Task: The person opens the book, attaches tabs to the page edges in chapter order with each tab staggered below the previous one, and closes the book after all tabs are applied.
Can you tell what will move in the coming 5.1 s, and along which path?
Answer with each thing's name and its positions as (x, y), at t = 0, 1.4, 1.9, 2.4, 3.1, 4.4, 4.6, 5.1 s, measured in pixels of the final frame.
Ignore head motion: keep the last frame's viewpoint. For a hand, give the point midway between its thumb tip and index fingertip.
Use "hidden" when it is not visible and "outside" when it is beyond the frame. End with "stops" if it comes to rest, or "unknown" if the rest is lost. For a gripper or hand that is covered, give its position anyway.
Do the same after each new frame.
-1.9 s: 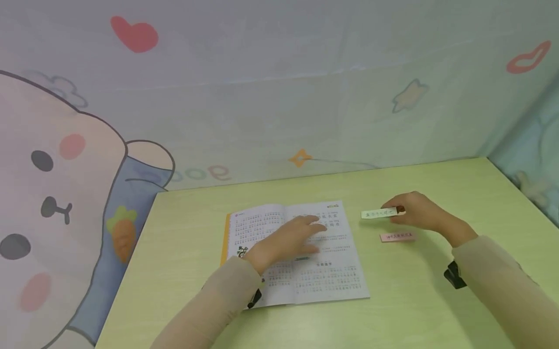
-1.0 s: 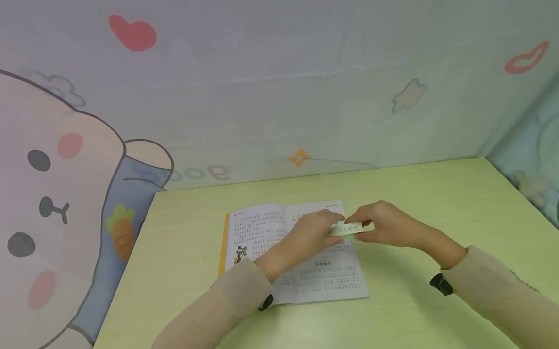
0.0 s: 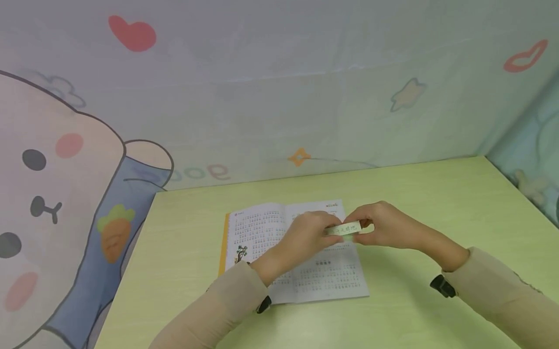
green sticky tab with writing: (345, 229) (346, 226) (346, 225) (340, 221) stops
green sticky tab pad: (347, 230) (348, 232) (348, 235) (348, 238) (371, 248) (391, 272) stops
left hand: (337, 232) (338, 228) (338, 227) (334, 222) (331, 219) stops
right hand: (342, 230) (342, 237) (343, 239) (344, 238) (367, 247) (385, 267) (385, 268) (379, 251)

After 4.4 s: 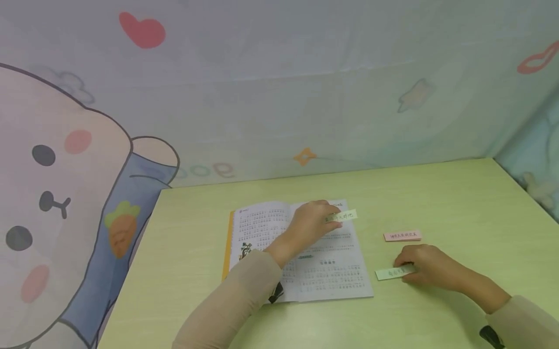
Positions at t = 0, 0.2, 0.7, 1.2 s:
right hand: (389, 268) (390, 269) (384, 252) unknown

